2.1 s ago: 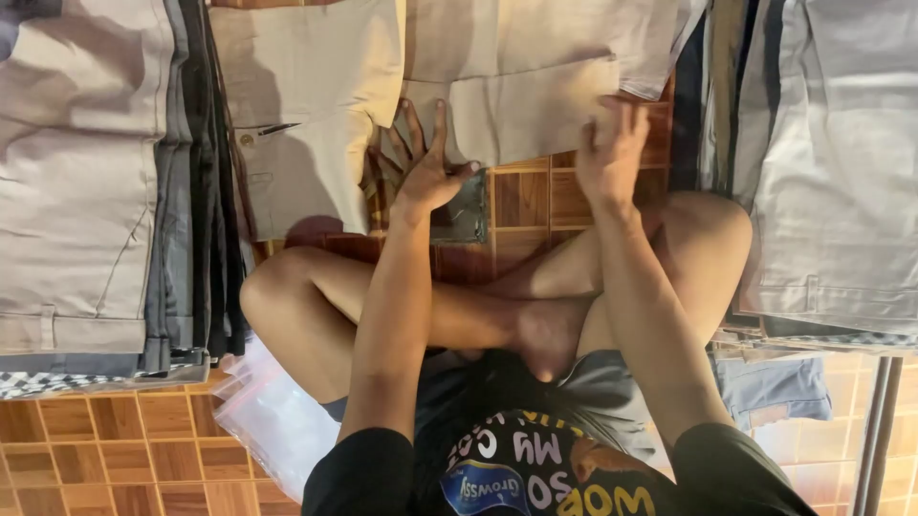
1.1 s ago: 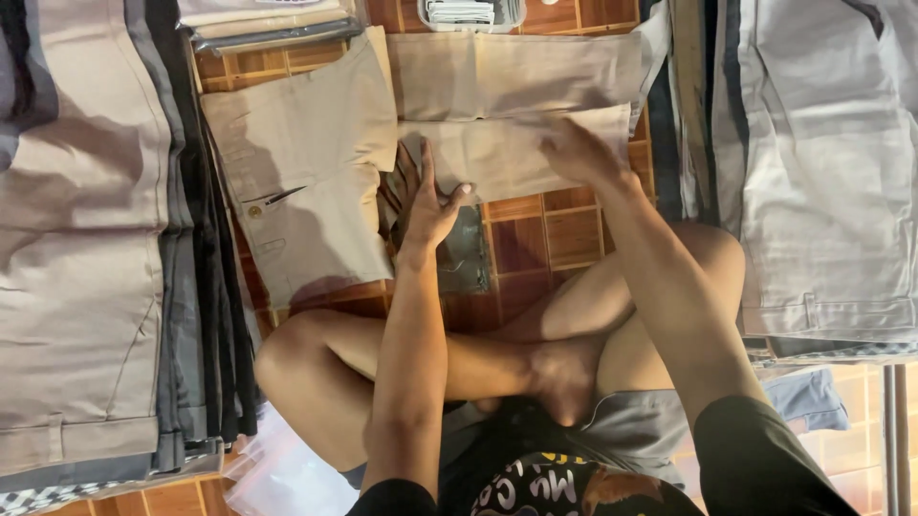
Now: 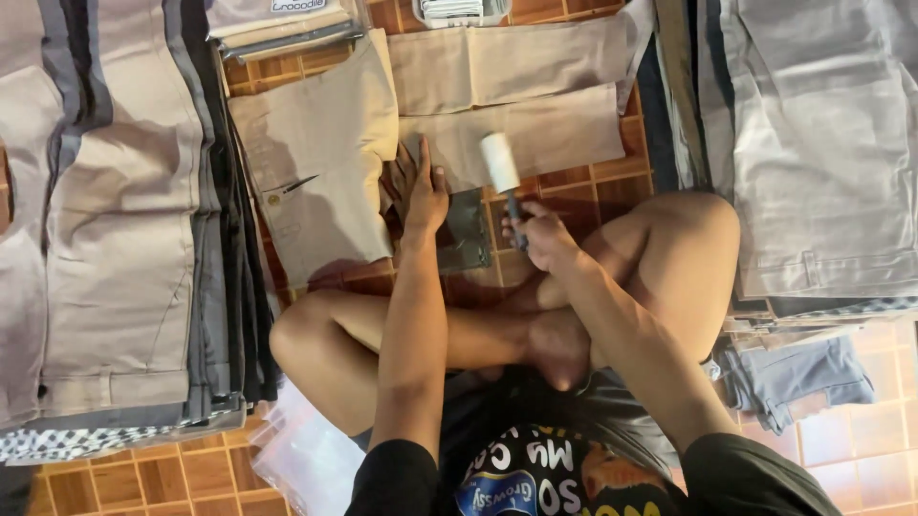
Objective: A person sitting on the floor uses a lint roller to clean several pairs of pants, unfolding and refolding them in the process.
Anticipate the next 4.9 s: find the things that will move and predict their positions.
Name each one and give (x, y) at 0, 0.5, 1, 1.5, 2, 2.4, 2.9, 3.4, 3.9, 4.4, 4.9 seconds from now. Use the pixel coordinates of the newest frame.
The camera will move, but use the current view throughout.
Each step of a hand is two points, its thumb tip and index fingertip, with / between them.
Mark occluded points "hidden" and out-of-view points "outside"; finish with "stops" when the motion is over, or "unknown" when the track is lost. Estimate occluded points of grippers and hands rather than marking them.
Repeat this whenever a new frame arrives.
white lint roller: (503, 178) (482, 177) (475, 168) (482, 156) (569, 133) (600, 169) (554, 160) (511, 155) (482, 172) (465, 183) (490, 169)
left hand: (435, 170)/(421, 136) (457, 179)/(410, 147) (467, 187)/(410, 146) (476, 202)/(410, 146) (455, 179)/(411, 149) (446, 168)/(401, 150) (465, 179)/(401, 149) (434, 174)/(402, 151) (453, 185)/(402, 151) (455, 185)/(402, 153) (446, 178)/(394, 150)
right hand: (512, 219)/(513, 204) (509, 209)/(503, 208) (509, 204)/(506, 199) (510, 198)/(506, 199) (552, 182)/(551, 184) (567, 201)/(560, 200) (539, 202)/(538, 205) (524, 189)/(518, 198) (506, 193)/(500, 206) (493, 204)/(491, 209) (508, 208)/(508, 220)

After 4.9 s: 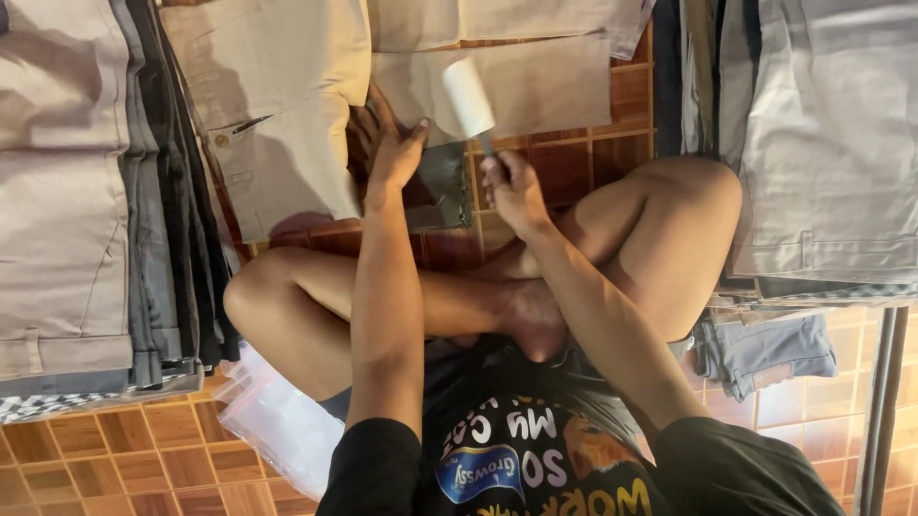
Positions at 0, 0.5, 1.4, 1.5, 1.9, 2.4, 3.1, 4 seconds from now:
beige pants: (409, 67) (409, 67) (403, 73) (405, 74) (467, 113) (458, 109) (456, 91) (454, 95)
white lint roller: (475, 115) (527, 100) (557, 46) (573, 45) (862, 1) (616, 18) (603, 29) (534, 91)
left hand: (424, 121)/(364, 84) (437, 121)/(361, 86) (420, 114)/(367, 87) (420, 111)/(368, 84) (458, 119)/(420, 80) (408, 128)/(344, 94) (427, 159)/(339, 91) (429, 165)/(335, 99)
right hand: (492, 161)/(492, 175) (514, 152)/(507, 162) (564, 97)/(573, 94) (575, 92)/(584, 98) (823, 72)/(836, 74) (619, 63)/(627, 59) (594, 64)/(606, 76) (519, 135)/(513, 140)

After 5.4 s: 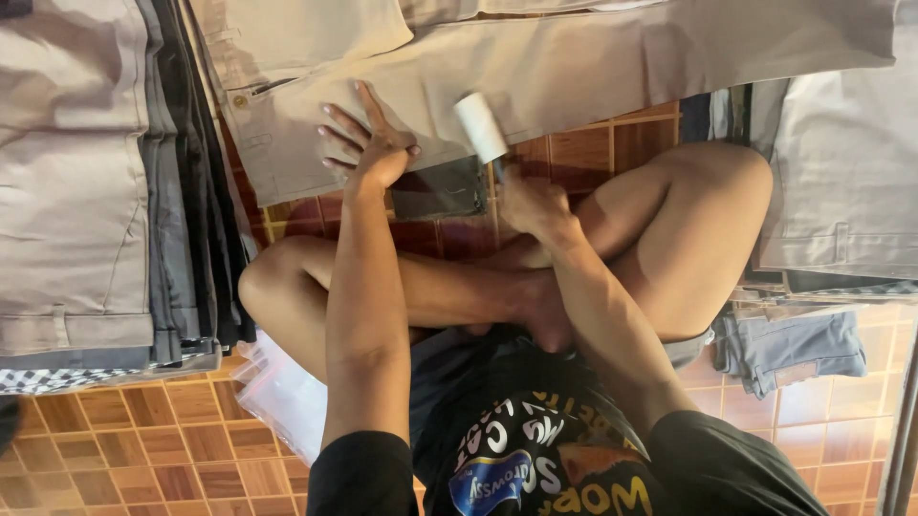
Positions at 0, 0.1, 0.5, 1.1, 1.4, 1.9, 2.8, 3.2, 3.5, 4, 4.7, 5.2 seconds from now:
white lint roller: (488, 142) (560, 116) (485, 139) (482, 139) (628, 90) (533, 75) (487, 100) (475, 61) (501, 87) (535, 128) (572, 66) (497, 97)
left hand: (413, 153)/(353, 88) (412, 151)/(352, 88) (416, 151)/(356, 87) (415, 149)/(354, 90) (415, 151)/(353, 93) (427, 154)/(353, 92) (439, 169)/(355, 92) stops
right hand: (509, 189)/(521, 177) (545, 176)/(555, 174) (499, 178)/(512, 186) (500, 176)/(517, 182) (583, 125)/(585, 147) (548, 112)/(552, 128) (512, 81)/(512, 76) (511, 71)/(517, 78) (539, 89)/(545, 93) (568, 121)/(572, 120) (590, 108)/(603, 136) (518, 137)/(530, 148)

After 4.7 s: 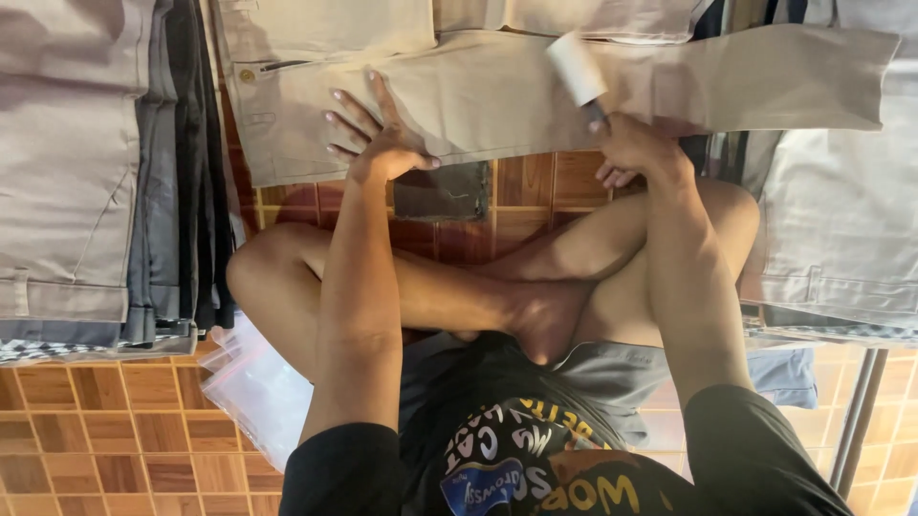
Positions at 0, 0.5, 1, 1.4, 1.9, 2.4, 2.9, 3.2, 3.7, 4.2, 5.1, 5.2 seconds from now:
beige pants: (480, 89) (480, 89) (494, 88) (483, 88) (496, 117) (519, 134) (531, 90) (528, 100) (491, 100) (497, 97) (507, 101) (492, 106)
white lint roller: (584, 86) (509, 106) (690, 34) (630, 19) (599, 2) (654, 2) outside (566, 27) (530, 70) (566, 37) (488, 54) (462, 74)
left hand: (440, 168)/(367, 77) (441, 167)/(367, 76) (430, 109)/(368, 81) (611, 135)/(613, 83) (588, 114)/(610, 105) (470, 127)/(492, 116) (538, 165)/(552, 97) (501, 88)/(522, 55) (477, 17)/(469, 16) (417, 123)/(380, 93) (363, 91)/(355, 85) (371, 88)/(357, 88)
right hand: (597, 128)/(604, 157) (525, 147)/(535, 160) (677, 73)/(673, 78) (627, 51)/(627, 54) (606, 39)/(612, 37) (657, 25)/(655, 6) (613, 34)/(609, 34) (566, 69)/(564, 71) (552, 103)/(551, 105) (578, 69)/(575, 89) (517, 78)/(520, 60) (498, 94)/(489, 79)

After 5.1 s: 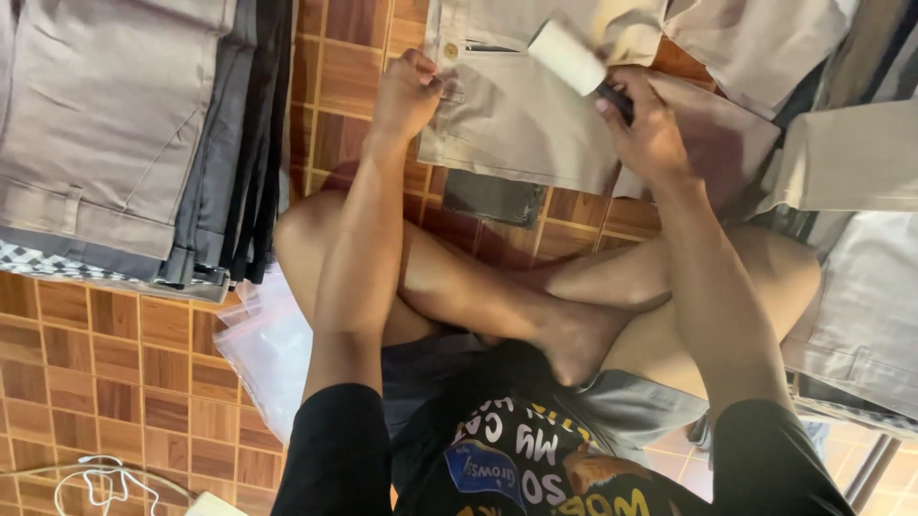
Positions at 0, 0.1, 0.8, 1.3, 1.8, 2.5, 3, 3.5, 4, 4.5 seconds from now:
beige pants: (588, 122) (572, 123) (594, 112) (606, 114) (610, 109) (600, 131) (601, 113) (602, 115) (601, 117) (592, 123)
white lint roller: (581, 70) (547, 84) (557, 147) (503, 177) (503, 145) (559, 88) (560, 111) (563, 131) (575, 140) (572, 194)
left hand: (442, 80)/(435, 73) (450, 79)/(436, 76) (477, 102)/(479, 99) (448, 55)/(464, 82) (424, 45)/(461, 80) (462, 70)/(463, 77) (473, 94)/(466, 87) (471, 94)/(465, 88) (469, 92)/(463, 85) (449, 81)/(447, 79)
right hand: (605, 101)/(611, 83) (580, 112)/(573, 95) (585, 153)/(593, 144) (534, 169)/(529, 163) (535, 148)/(543, 149) (581, 121)/(589, 119) (589, 136)/(593, 142) (596, 150)/(602, 157) (606, 156)/(614, 161) (606, 185)/(612, 182)

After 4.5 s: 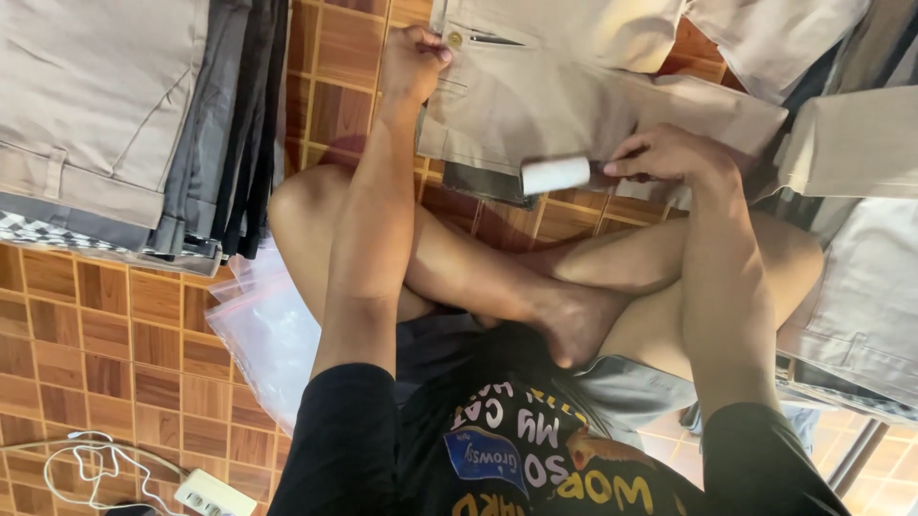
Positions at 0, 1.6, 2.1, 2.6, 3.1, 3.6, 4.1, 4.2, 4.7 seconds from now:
beige pants: (595, 100) hidden hidden hidden (574, 107) (571, 144) (560, 144) (553, 144) (567, 136)
white lint roller: (572, 173) (589, 93) (571, 154) (567, 170) (544, 163) (747, 38) (667, 39) (666, 39) (680, 33)
right hand: (608, 164)/(614, 162) (618, 114)/(623, 132) (614, 147)/(616, 141) (604, 164)/(608, 166) (582, 166)/(588, 172) (736, 46)/(717, 85) (662, 82)/(662, 94) (654, 85)/(653, 93) (655, 91)/(662, 93)

